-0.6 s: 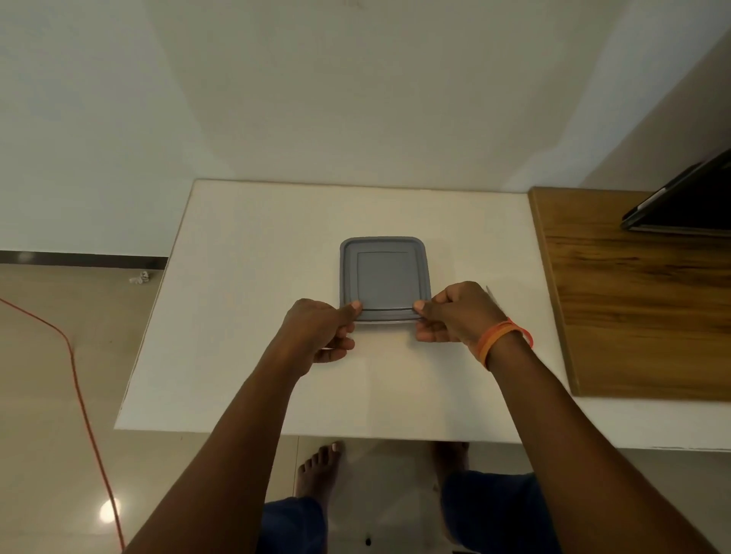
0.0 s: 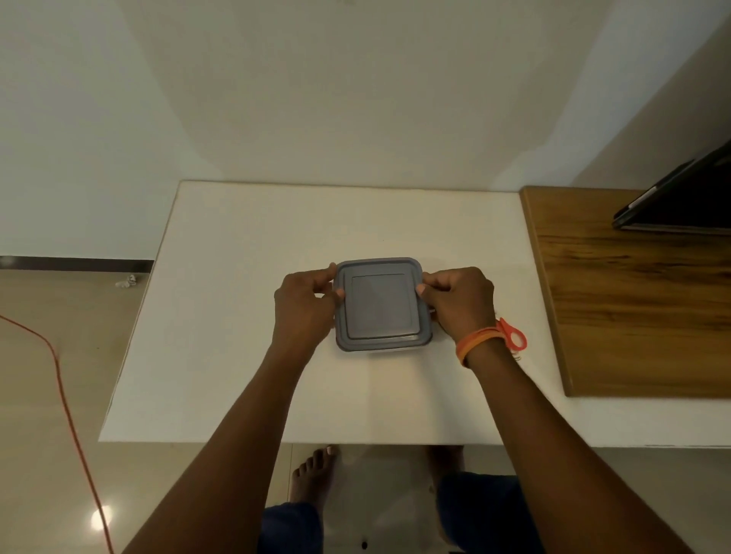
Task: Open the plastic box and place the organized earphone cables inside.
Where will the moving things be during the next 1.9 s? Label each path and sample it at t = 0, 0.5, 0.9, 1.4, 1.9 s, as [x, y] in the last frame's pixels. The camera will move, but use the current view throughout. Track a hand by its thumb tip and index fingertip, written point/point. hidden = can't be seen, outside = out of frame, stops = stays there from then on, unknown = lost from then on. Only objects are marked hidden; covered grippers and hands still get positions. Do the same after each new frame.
square plastic box with gray lid: [382, 304] [385, 284] [399, 232] [393, 224] [393, 224]
roll of tape: hidden hidden hidden [466, 312] [365, 311]
red-handled scissors: [503, 327] [503, 327] [503, 327] [501, 327] [455, 317]
left hand: [338, 290]/[337, 266] [344, 275]/[334, 269] [376, 272]/[383, 254] [443, 341]/[460, 325] [347, 342]/[360, 340]
right hand: [419, 288]/[423, 279] [397, 321]/[417, 258] [410, 272]/[401, 247] [505, 308]/[506, 288] [450, 313]/[452, 308]

